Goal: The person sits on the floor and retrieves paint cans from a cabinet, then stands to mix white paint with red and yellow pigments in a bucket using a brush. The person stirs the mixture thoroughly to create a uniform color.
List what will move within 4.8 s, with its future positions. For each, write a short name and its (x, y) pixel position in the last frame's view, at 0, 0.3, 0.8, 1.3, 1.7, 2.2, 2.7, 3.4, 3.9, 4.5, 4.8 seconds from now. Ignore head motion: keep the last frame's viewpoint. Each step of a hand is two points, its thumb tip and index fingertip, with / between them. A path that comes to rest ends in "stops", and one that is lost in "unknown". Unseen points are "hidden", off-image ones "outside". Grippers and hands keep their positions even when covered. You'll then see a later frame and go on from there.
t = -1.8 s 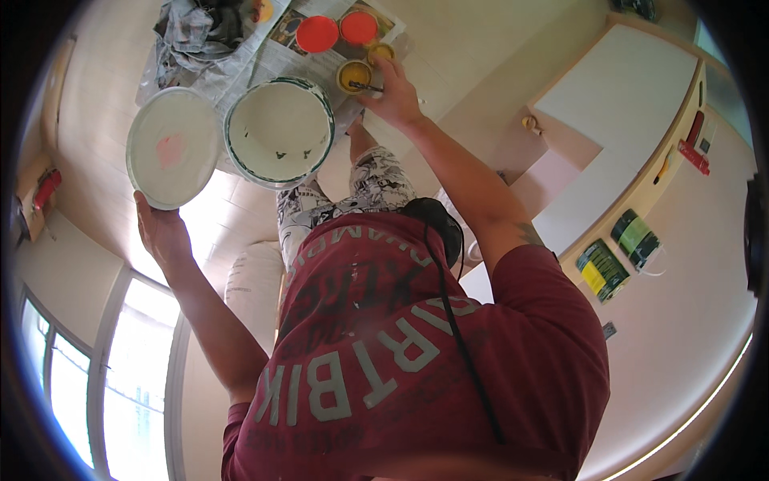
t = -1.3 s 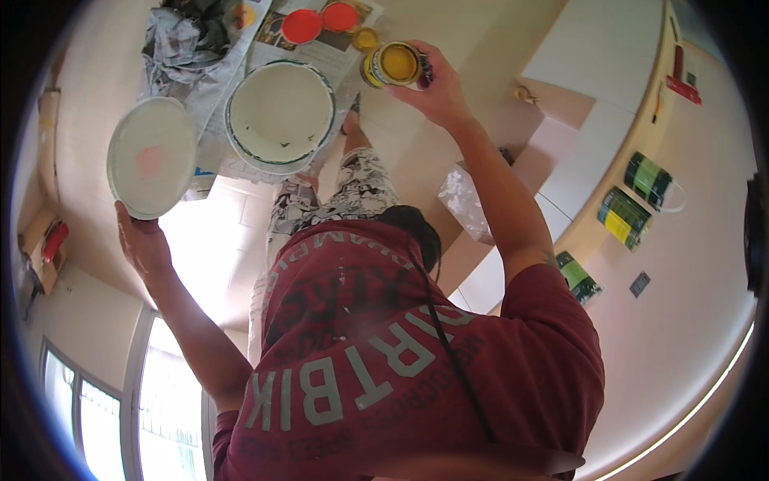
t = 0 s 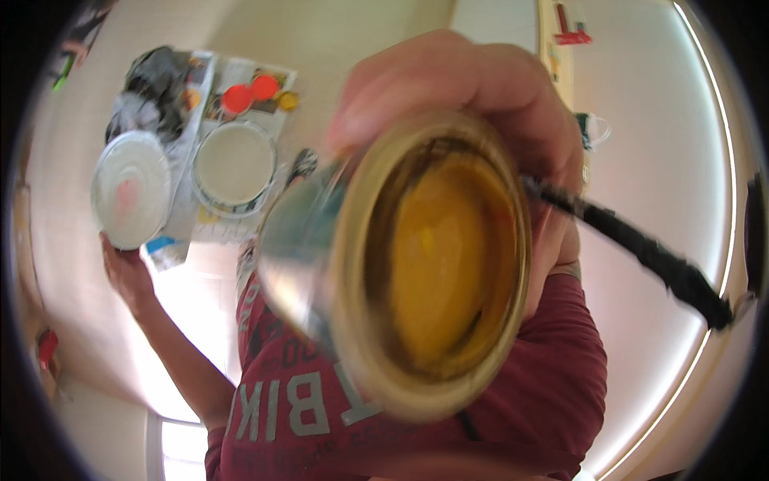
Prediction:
round white bucket lid: (131, 190) (166, 184) (203, 229) (215, 241) (229, 211) (241, 214) (241, 210) (238, 210) (249, 185) (257, 163) (258, 163)
thin black-handled paintbrush: (577, 207) (394, 72) (300, 109) (318, 89) (343, 63) (320, 96) (323, 99) (329, 82) (332, 85) (328, 101) (332, 95)
small open can of yellow paint: (402, 262) (340, 80) (295, 102) (282, 110) stops
left hand: (107, 232)/(114, 218) (128, 236)/(139, 214) (185, 285)/(186, 264) (203, 301)/(201, 277) (210, 271)/(210, 252) (220, 271)/(219, 252) (219, 267)/(218, 248) (217, 266)/(215, 247) (225, 238)/(224, 221) (223, 214)/(226, 197) (223, 211)/(225, 195)
right hand: (434, 290)/(377, 35) (356, 111)/(355, 51) (295, 124)/(291, 93) (311, 93)/(309, 73) (343, 52)/(335, 64) (316, 102)/(309, 97) (319, 104)/(310, 101) (329, 82)/(321, 82) (347, 76)/(330, 78) (329, 109)/(313, 112) (329, 113)/(317, 116)

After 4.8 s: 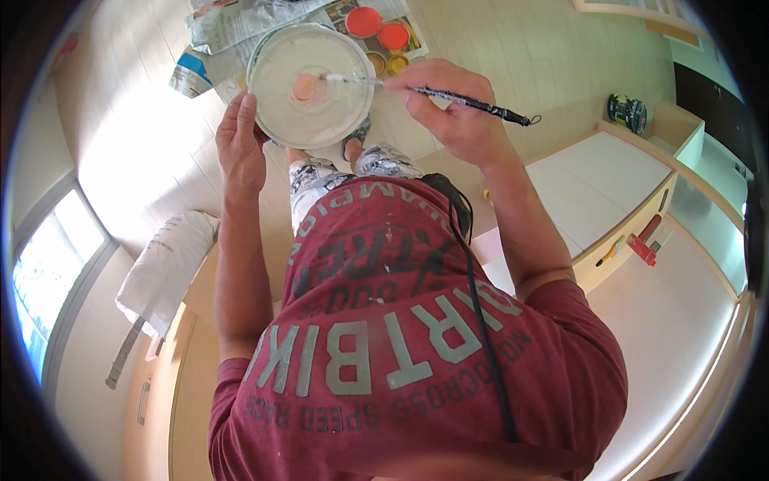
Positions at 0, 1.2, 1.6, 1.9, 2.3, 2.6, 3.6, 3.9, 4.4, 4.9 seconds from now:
thin black-handled paintbrush: (421, 90) (443, 94) (443, 90) (443, 90) (438, 94) (447, 88) (440, 91) (427, 93) (444, 93) (435, 78)
left hand: (246, 98)/(261, 86) (252, 85)/(267, 74) (253, 87)/(268, 75) (257, 86)/(270, 75) (258, 82)/(271, 71) (254, 85)/(267, 72) (247, 85)/(260, 75) (250, 83)/(265, 72) stops
right hand: (403, 103)/(390, 95) (426, 100)/(415, 92) (429, 97)/(414, 87) (423, 98)/(408, 91) (421, 101)/(403, 95) (434, 96)/(415, 85) (415, 92)/(401, 86) (412, 89)/(398, 83) (423, 88)/(411, 82) (411, 89)/(396, 85)

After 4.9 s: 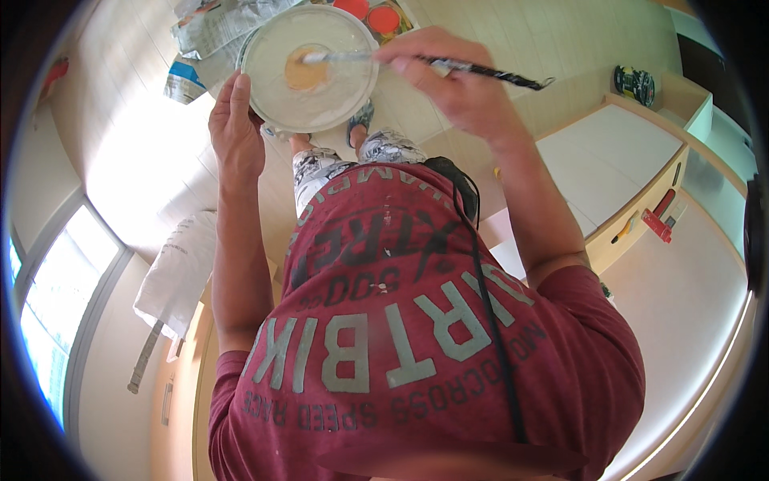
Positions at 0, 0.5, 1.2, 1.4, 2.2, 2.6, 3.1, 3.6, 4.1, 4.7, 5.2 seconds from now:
round white bucket lid: (310, 70) (304, 72) (297, 91) (298, 91) (299, 92) (297, 95) (301, 94) (302, 102) (290, 104) (191, 123) (243, 64)
thin black-handled paintbrush: (423, 60) (416, 83) (409, 84) (412, 82) (412, 92) (424, 80) (425, 95) (388, 137) (413, 102) (450, 57) (338, 63)
left hand: (237, 81)/(254, 69) (236, 85)/(252, 73) (228, 107)/(245, 93) (228, 107)/(245, 92) (231, 104)/(246, 89) (229, 109)/(245, 94) (232, 108)/(247, 92) (234, 112)/(249, 97) (225, 121)/(238, 104) (175, 163)/(184, 151) (217, 88)/(223, 83)
right hand: (399, 74)/(383, 71) (400, 80)/(387, 75) (386, 94)/(369, 91) (383, 93)/(366, 90) (392, 97)/(375, 96) (429, 82)/(407, 78) (421, 103)/(401, 95) (395, 146)/(369, 148) (414, 106)/(391, 102) (500, 43)/(469, 55) (324, 62)/(330, 62)

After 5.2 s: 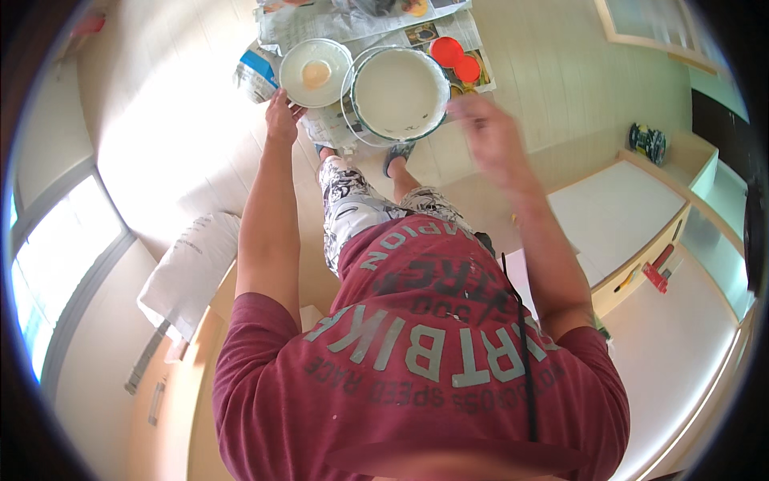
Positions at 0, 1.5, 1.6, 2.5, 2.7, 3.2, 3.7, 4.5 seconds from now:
round white bucket lid: (316, 73) (334, 64) stops
thin black-handled paintbrush: (461, 115) (376, 133) (372, 131) (345, 113) (345, 111) (339, 105) (342, 105) (345, 107)
green bucket of white paint with handle: (398, 94) (362, 113) (359, 112) (358, 103) (358, 103) (359, 100) (364, 102) (366, 100)
left hand: (282, 90)/(285, 87) (356, 125)/(367, 127) (356, 127)/(366, 129) (369, 132)/(386, 137) (367, 130)/(386, 137) (363, 125)/(389, 133) stops
right hand: (451, 111)/(450, 110) (372, 133)/(357, 109) (369, 131)/(351, 105) (333, 112)/(333, 105) (335, 112)/(327, 99) (329, 104)/(328, 98) (333, 107)/(325, 95) (337, 111)/(326, 97)

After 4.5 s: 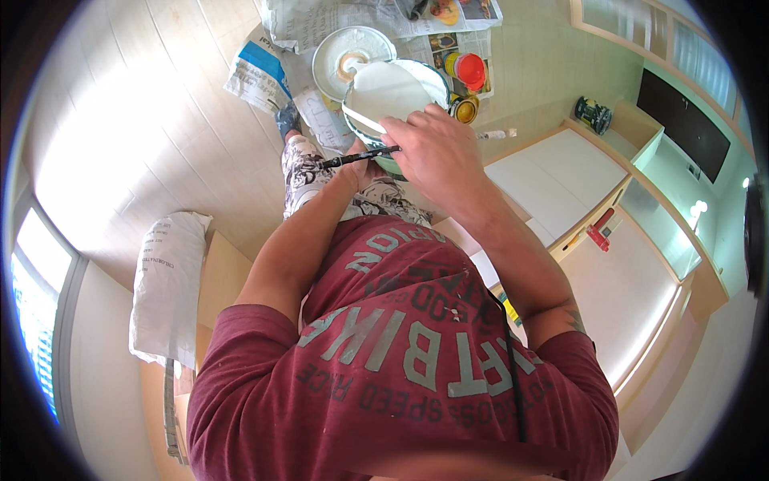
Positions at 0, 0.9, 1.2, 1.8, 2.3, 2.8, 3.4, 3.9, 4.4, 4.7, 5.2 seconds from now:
round white bucket lid: (353, 64) (353, 64) (353, 64) (342, 50) (320, 53) (335, 82) (334, 95) (351, 108) (381, 124) (392, 134) (414, 154)
thin black-handled paintbrush: (413, 147) (481, 176) (489, 187) (560, 175) (519, 124) (493, 138) (423, 177) (445, 200) (465, 203) (488, 193) (509, 186)
green bucket of white paint with handle: (396, 115) (413, 135) (426, 126) (447, 120) stops
left hand: (368, 124)/(390, 132) (346, 126)/(351, 126) (300, 82)/(297, 80) (298, 60)/(300, 59) (267, 74)/(273, 69) (281, 94)/(290, 90) (256, 112)/(267, 100) (257, 114)/(273, 101) (284, 122)/(297, 106) (295, 124)/(308, 107) (311, 123)/(327, 108)
right hand: (400, 147)/(390, 131) (463, 176)/(463, 160) (473, 180)/(475, 167) (539, 160)/(531, 146) (526, 113)/(506, 108) (494, 123)/(475, 119) (415, 181)/(406, 162) (433, 201)/(428, 187) (453, 200)/(447, 183) (481, 187)/(473, 168) (492, 192)/(478, 175)

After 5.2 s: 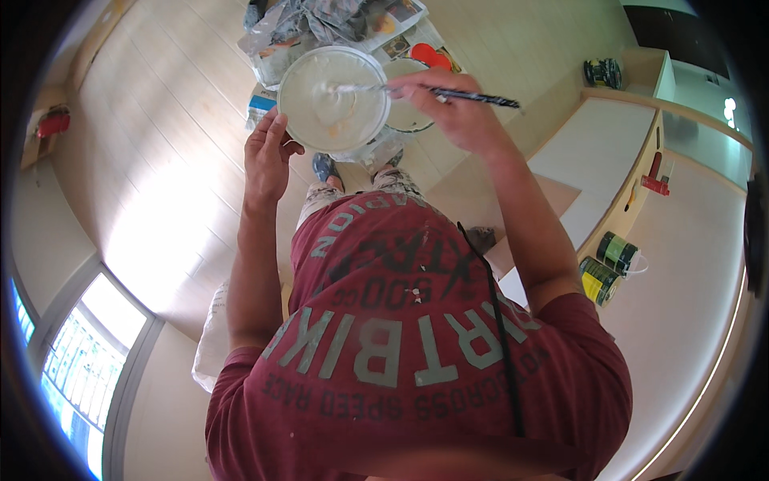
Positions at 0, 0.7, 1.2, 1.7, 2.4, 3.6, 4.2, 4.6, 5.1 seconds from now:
round white bucket lid: (334, 100) (339, 97) (337, 87) (340, 84) (336, 81) (346, 73) (341, 75) (345, 69) (353, 74)
thin black-handled paintbrush: (421, 89) (435, 93) (460, 83) (447, 94) (453, 101) (456, 84) (476, 71) (480, 67) (474, 72)
left hand: (279, 117)/(292, 108) (280, 109)/(294, 97) (276, 104)/(290, 93) (280, 98)/(293, 88) (277, 93)/(292, 86) (280, 87)/(296, 76) (276, 88)/(291, 77) (279, 86)/(294, 76) (289, 88)/(302, 76)
right hand: (405, 98)/(391, 94) (421, 88)/(408, 86) (426, 96)/(411, 89) (429, 92)/(414, 85) (435, 99)/(421, 92) (436, 94)/(418, 84) (452, 78)/(431, 70) (466, 68)/(447, 58) (449, 84)/(429, 71)

